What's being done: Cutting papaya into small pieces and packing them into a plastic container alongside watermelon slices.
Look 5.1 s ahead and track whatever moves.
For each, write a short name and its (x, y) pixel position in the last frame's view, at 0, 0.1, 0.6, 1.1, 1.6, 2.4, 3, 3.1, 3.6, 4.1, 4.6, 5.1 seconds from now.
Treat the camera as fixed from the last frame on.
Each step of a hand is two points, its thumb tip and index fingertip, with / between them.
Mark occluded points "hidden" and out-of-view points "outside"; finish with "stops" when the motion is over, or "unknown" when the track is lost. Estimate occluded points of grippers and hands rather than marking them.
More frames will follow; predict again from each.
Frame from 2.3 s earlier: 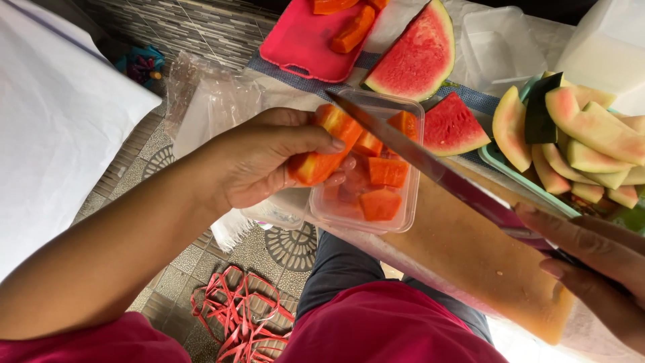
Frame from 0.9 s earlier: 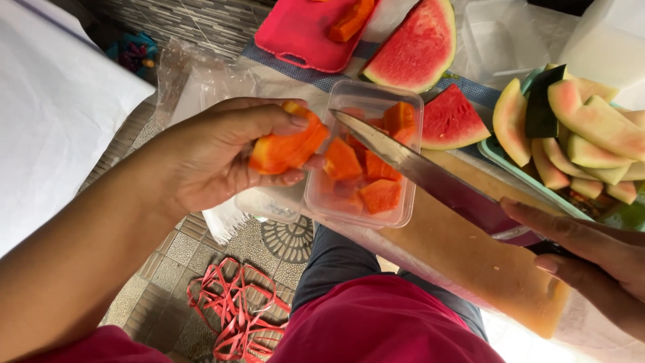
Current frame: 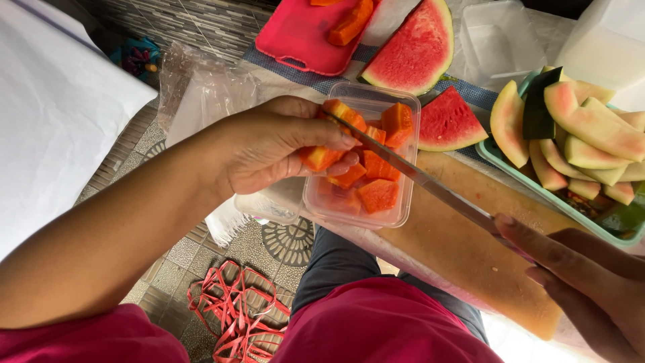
large kitchen knife with black handle: (474, 214) (464, 210) (488, 194) (478, 202) (473, 207) (484, 220) (522, 178) (544, 170) (576, 178) (515, 224) (519, 234) (505, 223)
short peeled papaya piece: (331, 136) (334, 138) (316, 139) (318, 129) (326, 127) (337, 127) (349, 190) (349, 190) (349, 190) (349, 190) hidden hidden
left hand: (348, 141)/(357, 138) (351, 143)/(361, 141) (331, 143)/(344, 115) (331, 148)/(350, 125) (340, 144)/(355, 108) (346, 150)/(359, 131) (347, 148)/(344, 82) (379, 156)/(376, 99) (392, 141)/(388, 143) (318, 138)/(308, 142) (320, 131)/(296, 153) (302, 19)/(287, 32)
right hand: (539, 273)/(507, 213) (527, 266)/(494, 209) (536, 242)/(514, 175) (554, 270)/(527, 207) (557, 278)/(523, 214) (544, 268)/(506, 205) (586, 249)/(567, 178) (597, 248)/(595, 178) (610, 264)/(628, 190) (547, 286)/(549, 247) (544, 281)/(544, 244) (536, 277)/(533, 240)

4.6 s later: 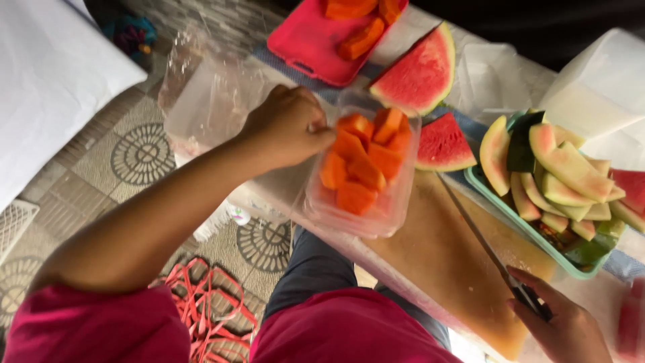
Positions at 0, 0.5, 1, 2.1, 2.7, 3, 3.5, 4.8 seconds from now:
large kitchen knife with black handle: (494, 258) (482, 247) (480, 262) (479, 253) (472, 246) (473, 245) (485, 253) (477, 208)
long peeled papaya wedge: (361, 39) (361, 39) (361, 39) outside (336, 0) (329, 2) outside (359, 95)
left hand: (332, 133)/(306, 150) (329, 27)/(313, 36) (351, 65)/(353, 25) outside/(359, 6) outside outside outside (352, 75)/(387, 88)
right hand: (512, 304)/(515, 271) (505, 301)/(505, 265) (500, 311)/(499, 276) (500, 300)/(498, 268) (492, 296)/(490, 267) (490, 295)/(491, 265) (512, 304)/(507, 275) (531, 274)/(525, 233)

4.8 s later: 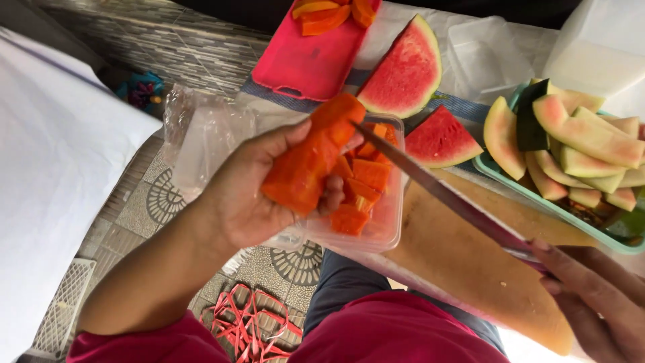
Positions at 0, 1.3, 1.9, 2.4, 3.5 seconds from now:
large kitchen knife with black handle: (479, 218) (479, 229) (449, 217) (445, 236) (511, 255)
long peeled papaya wedge: (312, 153) (260, 191) (307, 171) (311, 182) (312, 62)
left hand: (308, 126)/(352, 122) (254, 158)/(280, 152) (297, 133)/(334, 145) (301, 138)/(341, 153) (300, 43)/(313, 47)
right hand: (553, 283)/(535, 240) (561, 280)/(534, 221) (537, 275)/(514, 237) (507, 276)/(477, 231) (556, 297)/(560, 294)

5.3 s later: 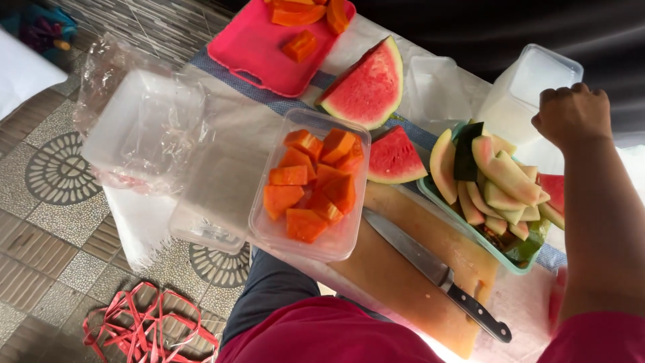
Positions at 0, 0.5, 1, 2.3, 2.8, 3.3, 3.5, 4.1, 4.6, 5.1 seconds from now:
clear plastic container with papaya chunks: (311, 184) (311, 184) (311, 184) (311, 184) (311, 184) (316, 186) (315, 190) (324, 181) (320, 186) (315, 193)
clear plastic lid: (546, 79) (551, 90) (508, 49) (302, 183) (302, 183) (308, 186) (309, 189) (320, 180) (317, 186) (312, 188)
right hand: (540, 114)/(553, 111) (529, 124)/(530, 99) (492, 109)/(484, 112) (316, 180)/(298, 133) (308, 177)/(292, 132) (316, 184)/(307, 130) (323, 185)/(310, 135) (356, 125)/(343, 120) (355, 130)/(321, 117) (313, 143)/(287, 122)

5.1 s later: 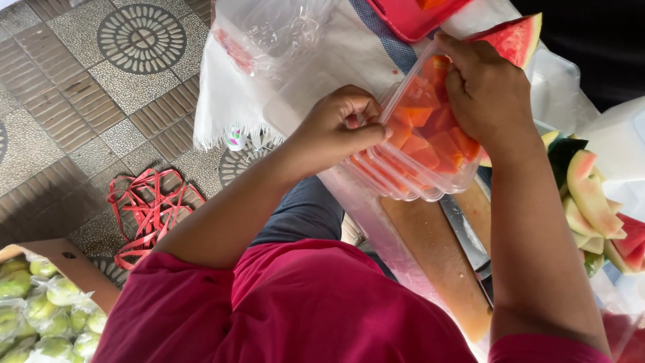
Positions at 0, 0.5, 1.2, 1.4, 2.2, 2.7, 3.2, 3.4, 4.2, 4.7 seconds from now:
clear plastic container with papaya chunks: (433, 121) (441, 118) (444, 112) stops
clear plastic lid: (436, 114) (441, 111) (443, 112) (438, 111) (413, 111) (412, 111) (455, 107) (450, 103) (436, 112) (436, 112)
left hand: (385, 132)/(375, 135) (389, 134)/(376, 137) (430, 68)/(416, 68) (463, 32)/(451, 41) (449, 33)/(433, 39) (441, 29)/(431, 37) (450, 68)/(460, 43) (454, 63)/(451, 29) (278, 86)/(260, 79) (277, 91)/(269, 84)
right hand: (458, 70)/(441, 38) (462, 79)/(466, 37) (414, 144)/(437, 92) (413, 144)/(437, 93) (404, 96)/(452, 45) (403, 93)/(447, 41) (409, 140)/(451, 81) (405, 142)/(448, 78) (571, 205)/(613, 170) (588, 206)/(630, 179)

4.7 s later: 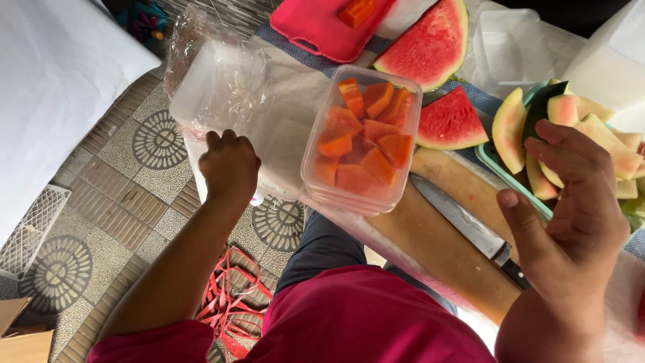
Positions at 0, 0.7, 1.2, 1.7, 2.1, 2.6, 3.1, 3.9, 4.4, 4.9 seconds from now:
large kitchen knife with black handle: (484, 238) (484, 238) (484, 238) (484, 238) (484, 238) (484, 238) (484, 238) (488, 246) (595, 187) (502, 113)
long peeled papaya wedge: (356, 12) (356, 12) (356, 12) (356, 12) (356, 12) (356, 12) (356, 12) outside outside (371, 16)
empty clear plastic container: (277, 141) (279, 129) (280, 126) (247, 72) (362, 106) (369, 110) (373, 115) stops
left hand: (248, 157)/(238, 154) (242, 135)/(233, 133) (253, 143)/(247, 136) (212, 100)/(211, 98) (304, 122)/(302, 94) (314, 121)/(328, 101) outside (374, 15)/outside outside (382, 19)/(394, 15)
right hand: (507, 186)/(535, 147) (515, 199)/(549, 157) (511, 197)/(537, 158) (523, 196)/(546, 158) (533, 202)/(552, 171) (533, 212)/(549, 185) (500, 240)/(519, 205) (501, 276)/(510, 265) (538, 230)/(574, 222) (537, 199)/(541, 155)

